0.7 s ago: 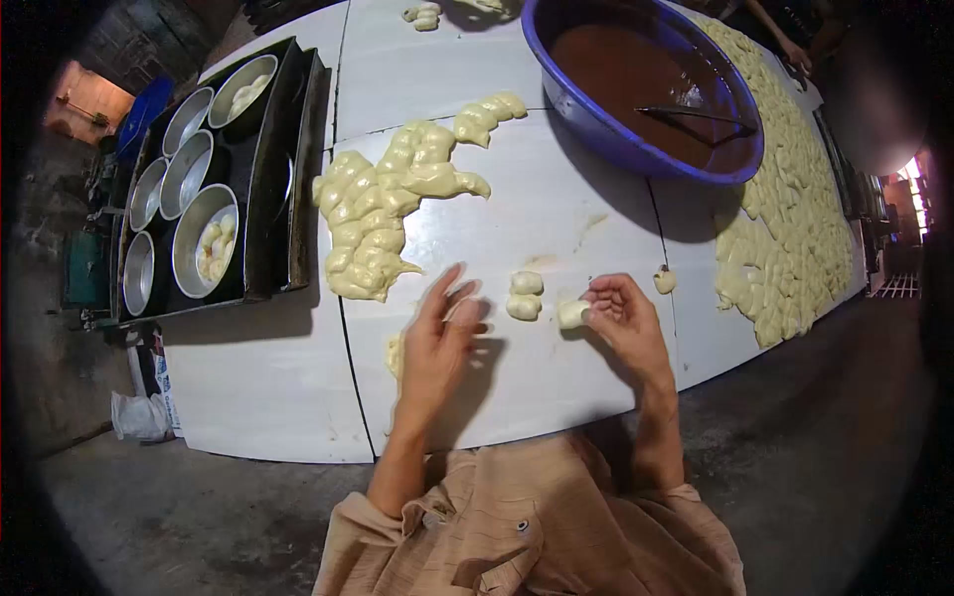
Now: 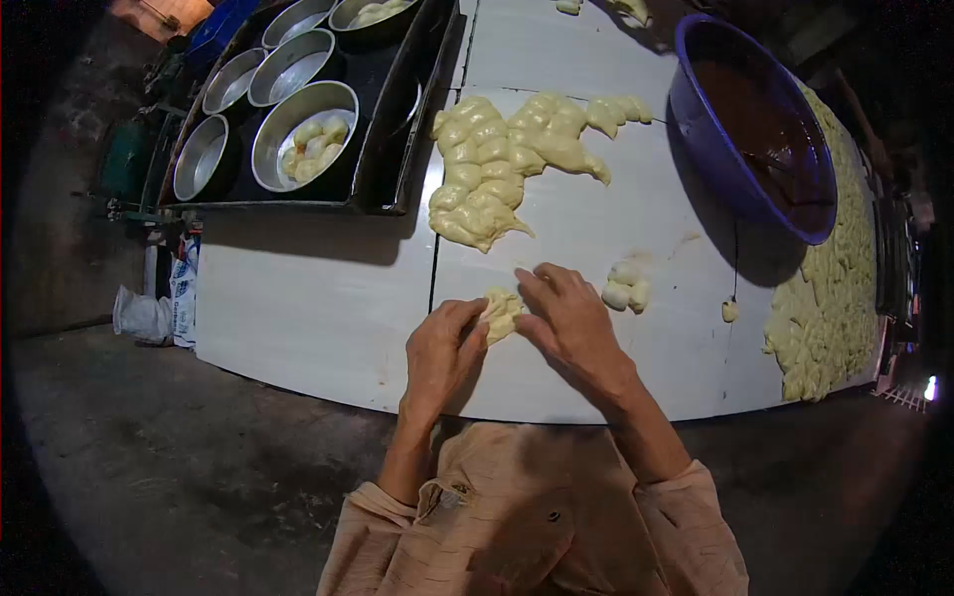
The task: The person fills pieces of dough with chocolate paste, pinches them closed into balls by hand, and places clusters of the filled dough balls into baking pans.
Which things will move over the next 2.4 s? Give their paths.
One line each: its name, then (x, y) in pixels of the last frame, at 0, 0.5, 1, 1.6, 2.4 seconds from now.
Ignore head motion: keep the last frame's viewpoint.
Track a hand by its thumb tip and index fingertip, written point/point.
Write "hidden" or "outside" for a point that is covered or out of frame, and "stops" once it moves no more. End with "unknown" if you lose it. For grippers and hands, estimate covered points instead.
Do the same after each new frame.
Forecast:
flattened piece of dough: (501, 313) (510, 315) (521, 319) (563, 332) (680, 351)
cluster of filled dough balls: (619, 286) (619, 286) (619, 286) (619, 286) (652, 283)
left hand: (485, 331)/(478, 304) (516, 326)/(498, 267) (529, 340)/(514, 265) (520, 321)/(526, 297) (707, 293)/(681, 206)
right hand: (526, 321)/(528, 284) (520, 300)/(509, 280) (536, 315)/(541, 304) (557, 335)/(552, 333) (671, 284)/(681, 269)

